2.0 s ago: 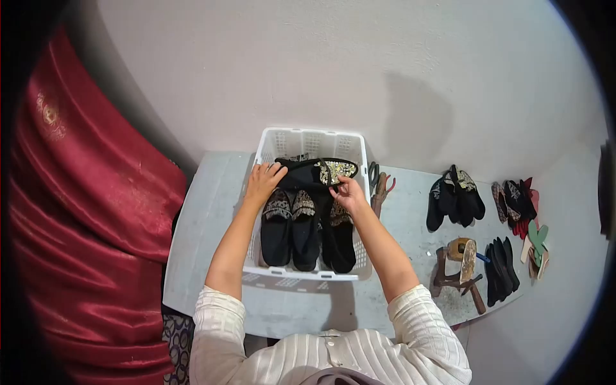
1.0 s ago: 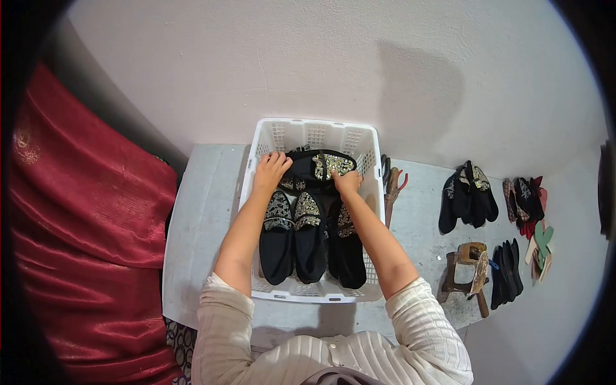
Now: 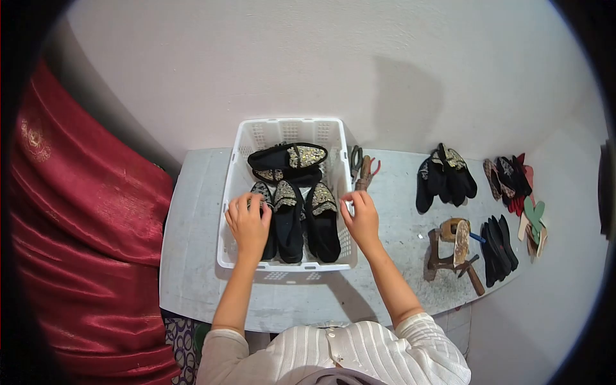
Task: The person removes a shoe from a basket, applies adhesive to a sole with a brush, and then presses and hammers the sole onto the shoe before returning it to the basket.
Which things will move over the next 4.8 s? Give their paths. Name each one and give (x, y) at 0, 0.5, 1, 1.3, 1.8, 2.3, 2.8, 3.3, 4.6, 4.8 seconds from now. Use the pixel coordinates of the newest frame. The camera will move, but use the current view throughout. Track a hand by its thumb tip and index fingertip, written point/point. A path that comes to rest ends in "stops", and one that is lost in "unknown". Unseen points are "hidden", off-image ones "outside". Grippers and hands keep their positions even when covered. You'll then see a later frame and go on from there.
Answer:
black loafer without an outsole: (424, 184) (424, 184) (424, 184) (424, 184) (433, 186) (465, 233) (461, 248) (441, 241) (450, 259) (449, 260)
left hand: (265, 206)/(261, 199) (394, 252)/(397, 250) (451, 224)/(451, 219) (446, 201)/(449, 189) (449, 187)/(446, 184) (504, 217)/(500, 225) (481, 218)/(482, 217) (450, 208)/(450, 216) (453, 260)/(448, 252) (447, 259)/(445, 253)
right hand: (343, 202)/(346, 200) (443, 245)/(447, 243) (486, 245)/(489, 243) (487, 237)/(490, 235) (485, 237)/(488, 234) (498, 233)/(493, 225) (496, 224)/(488, 226) (468, 219)/(462, 224) (464, 259)/(449, 260) (465, 260)/(449, 259)

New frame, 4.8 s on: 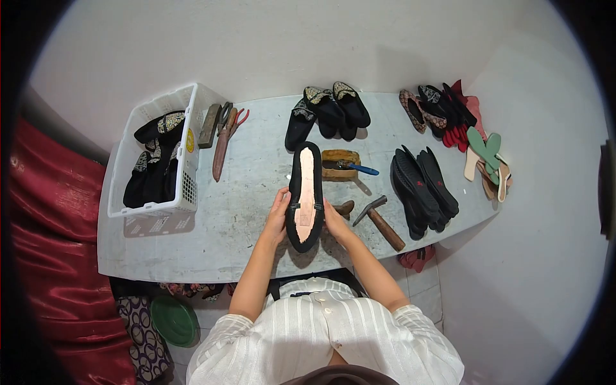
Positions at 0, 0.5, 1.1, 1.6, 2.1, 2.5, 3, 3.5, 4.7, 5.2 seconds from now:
black rubber outsole: (438, 184) (438, 184) (438, 184) (438, 184) (438, 184) (440, 183) (439, 166) (358, 163) (312, 185) (334, 185)
blue-handled glue brush: (355, 167) (355, 167) (355, 167) (355, 167) (355, 167) (355, 167) (355, 167) (355, 167) (369, 152) (362, 160)
left hand: (289, 193)/(292, 187) (271, 224)/(268, 219) (341, 255)/(336, 255) (433, 211)/(429, 210) (439, 203)/(435, 202) (432, 206)/(428, 206) (422, 201)/(418, 199) (359, 174)/(339, 160) (284, 186)/(314, 173) (309, 179)/(353, 182)
right hand: (327, 196)/(314, 198) (329, 231)/(333, 230) (378, 260)/(384, 261) (448, 209)/(453, 203) (438, 197)/(446, 186) (444, 192)/(449, 184) (464, 183)/(454, 177) (398, 183)/(380, 180) (376, 159)/(373, 150) (376, 191)/(377, 175)

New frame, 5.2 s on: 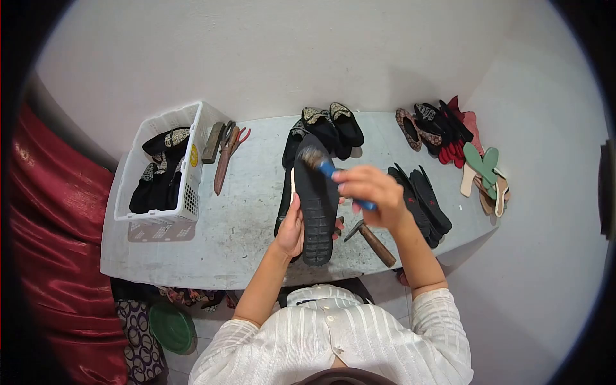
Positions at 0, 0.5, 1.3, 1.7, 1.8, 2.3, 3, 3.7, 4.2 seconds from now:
black rubber outsole: (316, 199) (338, 198) (357, 195) (351, 193) (352, 191) (351, 182) (349, 187) stops
blue-handled glue brush: (335, 175) (362, 190) (382, 185) (377, 197) (378, 194) (370, 187) (374, 191) (375, 218) (384, 207)
left hand: (291, 193)/(333, 196) (304, 196)/(338, 192) (332, 196)/(361, 193) (323, 191)/(353, 188) (316, 188)/(349, 180) (310, 183)/(351, 170) (312, 182)/(353, 170) (318, 184)/(355, 175) (322, 186)/(352, 170)
right hand: (347, 203)/(344, 188) (379, 217)/(374, 202) (396, 206)/(395, 196) (397, 214)/(389, 206) (397, 216)/(389, 208) (383, 213)/(384, 198) (385, 222)/(386, 205) (389, 241)/(389, 229) (395, 234)/(395, 218)

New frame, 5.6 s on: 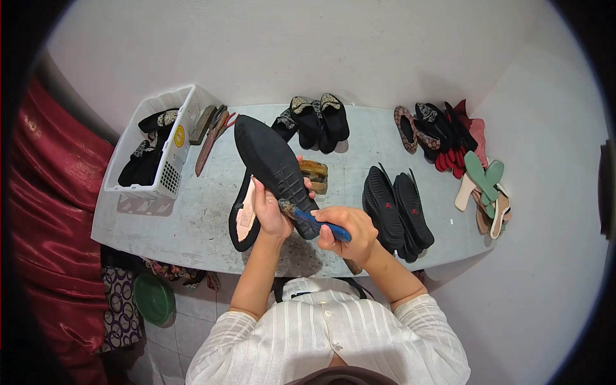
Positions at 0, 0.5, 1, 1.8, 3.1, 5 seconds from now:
black rubber outsole: (276, 174) (273, 176) (273, 169) hidden (261, 186) (276, 208)
blue-handled glue brush: (314, 220) (321, 223) (322, 238) (333, 237) (319, 169) (310, 159)
left hand: (254, 176)/(295, 158) (247, 174)/(286, 154) (244, 168)/(279, 146) unknown
right hand: (320, 222)/(320, 217) (330, 224)/(331, 219) (330, 237)/(331, 234) (340, 234)/(342, 231) (322, 165)/(323, 161) (325, 189)/(319, 173)

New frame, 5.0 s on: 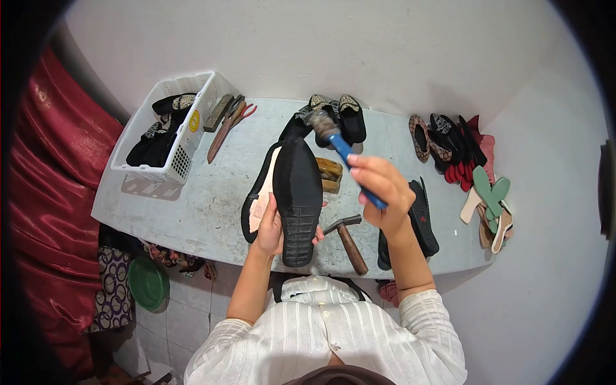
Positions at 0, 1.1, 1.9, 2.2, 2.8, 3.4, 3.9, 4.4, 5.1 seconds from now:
black rubber outsole: (297, 201) (290, 199) (296, 191) (294, 190) (291, 185) (309, 194) (305, 189) (300, 188) (304, 184)
blue-handled glue brush: (346, 155) (316, 189) (318, 190) (329, 196) (333, 218) (346, 161) (351, 163) (346, 178) (349, 156)
left hand: (266, 192)/(316, 193) (257, 190)/(309, 193) (268, 183)/(317, 191) (265, 182)/(313, 182) (257, 178)/(305, 170) (272, 184)/(324, 190) (272, 181)/(323, 189) (269, 178)/(317, 185) (273, 175)/(324, 183)
right hand: (355, 186)/(355, 169) (333, 214)/(325, 203) (331, 224)/(330, 207) (339, 230)/(335, 214) (345, 240)/(339, 226) (359, 185)/(356, 171) (364, 186)/(360, 171) (362, 195)/(354, 180) (363, 177)/(361, 163)

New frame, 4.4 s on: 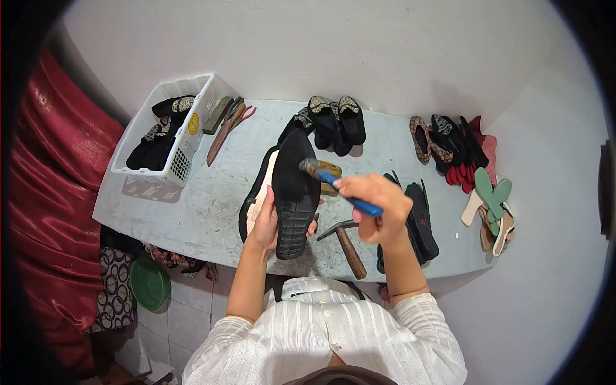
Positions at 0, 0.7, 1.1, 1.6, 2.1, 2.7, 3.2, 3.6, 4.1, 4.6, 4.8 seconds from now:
black rubber outsole: (295, 193) (298, 190) (293, 185) (286, 182) (291, 179) (290, 179) (289, 179) (284, 175) (278, 174) (274, 175) (263, 167)
blue-handled glue brush: (339, 186) (342, 163) (340, 181) (330, 207) (345, 189) (339, 199) (334, 203) (317, 207) (307, 210) (303, 214) (313, 240)
left hand: (264, 184)/(313, 190) (268, 181)/(319, 189) (261, 176)/(315, 186) (247, 178)/(303, 177) (256, 175)/(313, 176) (257, 175)/(313, 181) (255, 174)/(309, 174) (253, 171)/(305, 161) (246, 167)/(297, 154) (241, 167)/(291, 153) (229, 162)/(280, 145)
right hand: (356, 202)/(346, 189) (356, 184)/(354, 171) (354, 208)/(352, 191) (339, 232)/(340, 220) (355, 216)/(357, 203) (348, 225)/(347, 210) (338, 231)/(341, 217) (326, 240)/(327, 225) (319, 242)/(317, 227) (315, 247)/(312, 233) (322, 263)/(318, 252)

